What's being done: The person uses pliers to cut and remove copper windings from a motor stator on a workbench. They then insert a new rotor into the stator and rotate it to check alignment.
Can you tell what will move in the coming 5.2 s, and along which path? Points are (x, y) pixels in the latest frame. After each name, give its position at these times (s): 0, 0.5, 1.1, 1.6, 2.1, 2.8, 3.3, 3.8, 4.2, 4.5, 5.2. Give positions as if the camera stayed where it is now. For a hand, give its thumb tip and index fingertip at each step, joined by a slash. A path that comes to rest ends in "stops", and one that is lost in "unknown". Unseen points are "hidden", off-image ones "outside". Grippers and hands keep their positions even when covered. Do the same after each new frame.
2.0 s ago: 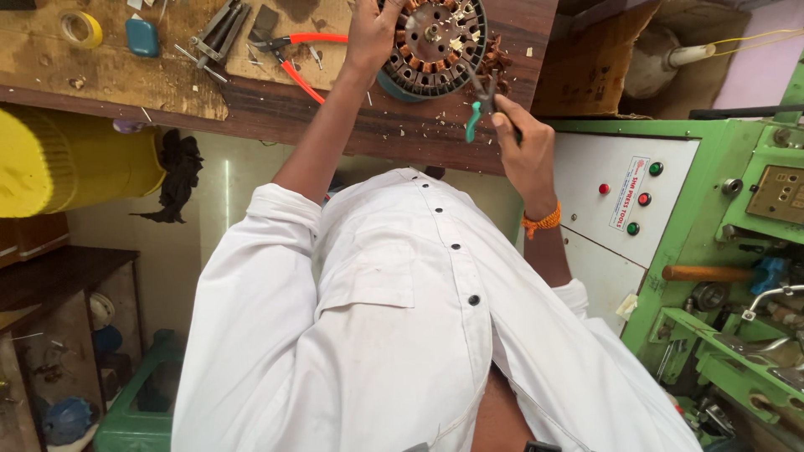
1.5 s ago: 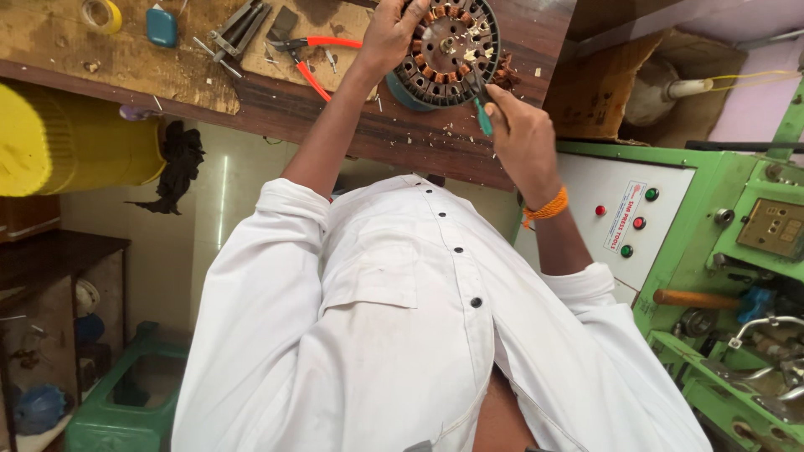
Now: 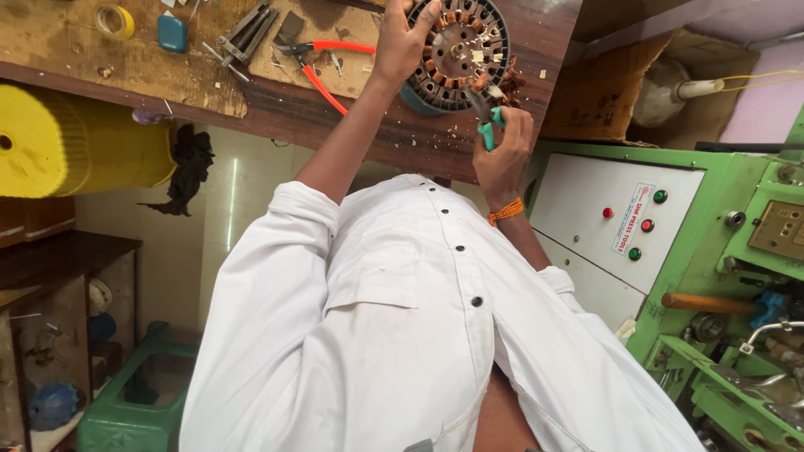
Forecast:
green-handled pliers: (485, 114) (520, 156) (523, 108) (490, 113) (485, 105) (488, 104) (488, 108) (512, 118) (526, 116) (490, 124) (484, 110)
copper winding coil: (479, 83) (528, 130) hidden hidden hidden hidden hidden hidden hidden hidden hidden
copper winding coil: hidden hidden hidden (472, 66) (472, 66) (477, 66) (485, 78) (505, 90) hidden hidden hidden
right hand: (484, 128)/(494, 113) (499, 153)/(501, 148) (527, 108)/(534, 101) (495, 118)/(499, 95) (485, 116)/(492, 89) (484, 126)/(493, 115) (482, 114)/(488, 98) (506, 122)/(525, 112) (534, 126)/(538, 113) (500, 133)/(504, 113) (486, 126)/(492, 99)

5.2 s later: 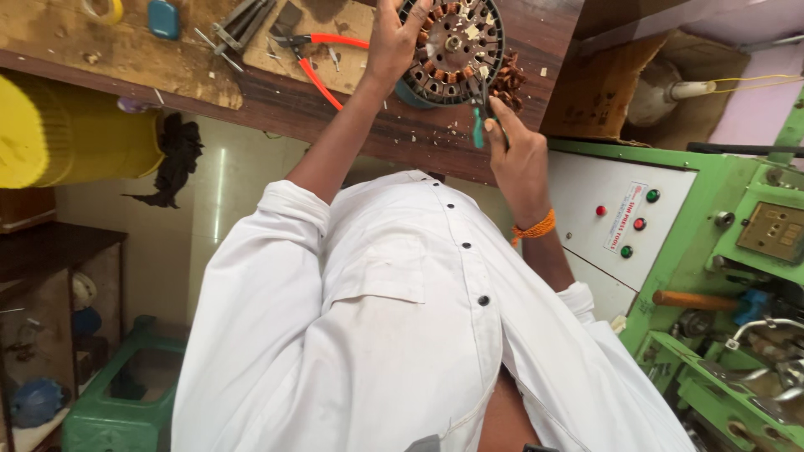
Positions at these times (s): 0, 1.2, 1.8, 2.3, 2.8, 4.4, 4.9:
green-handled pliers: (484, 107) (505, 128) (496, 116) (485, 112) (485, 102) (521, 116) (516, 119)
left hand: outside (419, 3)/outside outside/(415, 4) outside outside unknown
right hand: (486, 122)/(492, 96) (492, 129)/(503, 133) (506, 133)/(511, 112) (491, 122)/(496, 99) (487, 114)/(496, 95) (527, 117)/(532, 108) (530, 127)/(516, 124)

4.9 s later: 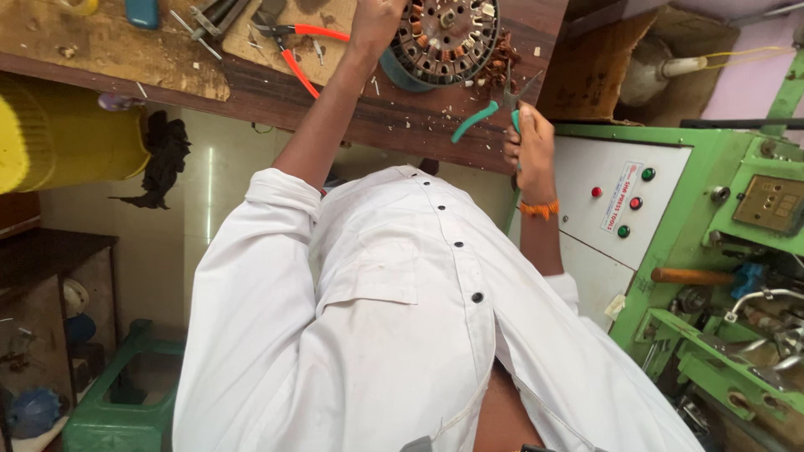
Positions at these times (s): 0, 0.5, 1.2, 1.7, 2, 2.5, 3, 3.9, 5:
green-handled pliers: (510, 102) (484, 89) (477, 92) (496, 103) (517, 100) (512, 99) (495, 90) (486, 83) (473, 87)
copper winding coil: hidden (469, 46) (473, 51) (499, 70) (509, 59) hidden hidden hidden hidden
right hand: (524, 109)/(510, 107) (490, 98)/(494, 80) (462, 106)/(463, 95) (478, 98)/(487, 97) (506, 99)/(520, 106) (517, 109)/(523, 90) (494, 94)/(498, 70) (481, 96)/(495, 68) (462, 84)/(474, 64)

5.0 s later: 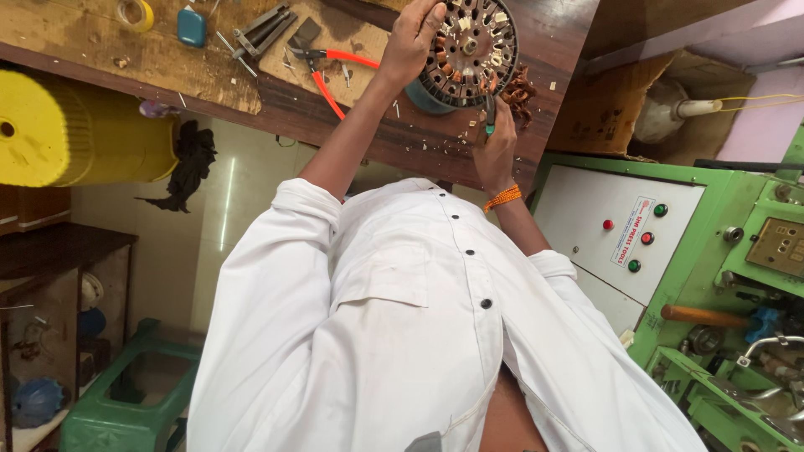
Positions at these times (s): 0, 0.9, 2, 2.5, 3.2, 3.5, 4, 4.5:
green-handled pliers: (490, 116) (527, 132) (496, 107) (496, 116) (517, 128) (521, 128) (498, 126) (496, 122)
left hand: (442, 6)/outside (429, 7)/outside (447, 17)/outside (447, 19)/outside (439, 14)/outside (424, 28)/(403, 2) (444, 15)/outside (445, 16)/outside
right hand: (479, 112)/(492, 94) (539, 133)/(538, 120) (498, 114)/(509, 98) (484, 142)/(489, 132) (501, 126)/(510, 132) (527, 133)/(536, 121) (498, 127)/(506, 108) (497, 133)/(504, 109)

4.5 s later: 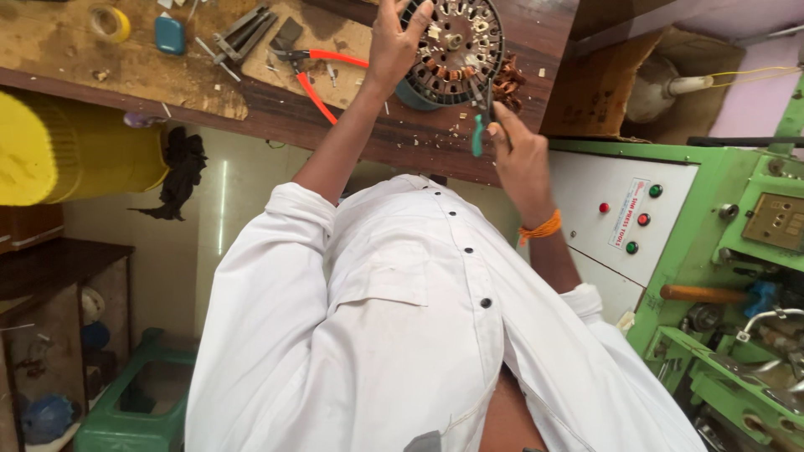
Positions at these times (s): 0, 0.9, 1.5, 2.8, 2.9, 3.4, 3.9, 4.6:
green-handled pliers: (486, 113) (481, 109) (516, 112) (483, 104) (484, 107) (483, 104) (476, 105) (520, 107)
left hand: (428, 7)/outside (431, 2)/outside (413, 15)/(400, 11) (430, 3)/outside (429, 3)/outside (434, 2)/outside (433, 2)/outside (401, 17)/outside
right hand: (488, 124)/(494, 99) (477, 120)/(482, 108) (503, 108)/(509, 108) (482, 114)/(489, 90) (483, 115)/(490, 95) (476, 112)/(496, 80) (467, 107)/(481, 102) (506, 110)/(520, 119)

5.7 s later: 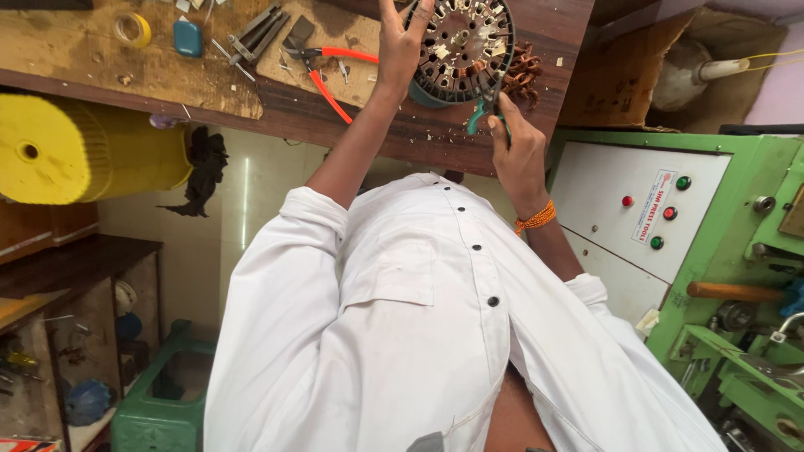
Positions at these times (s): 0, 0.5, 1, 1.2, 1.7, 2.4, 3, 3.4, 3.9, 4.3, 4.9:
green-handled pliers: (490, 102) (494, 100) (494, 103) (489, 102) (521, 108) (508, 111) (498, 95) (495, 96) (492, 102) (529, 108) (546, 126)
copper winding coil: hidden hidden (485, 65) (481, 66) (523, 62) hidden hidden hidden hidden hidden hidden
copper winding coil: hidden hidden hidden hidden (479, 63) (479, 63) (479, 63) (479, 63) (486, 71) (538, 65) hidden
left hand: (429, 6)/outside (434, 1)/outside outside (429, 1)/outside (416, 13)/outside outside (432, 0)/outside (431, 2)/outside (430, 1)/outside outside (411, 15)/outside
right hand: (486, 111)/(499, 85) (500, 103)/(509, 81) (478, 119)/(480, 117) (486, 110)/(493, 89) (507, 103)/(514, 105) (517, 121)/(521, 97) (494, 102)/(503, 73) (488, 115)/(484, 118) (477, 100)/(497, 87) (510, 106)/(516, 113) (557, 125)/(546, 128)

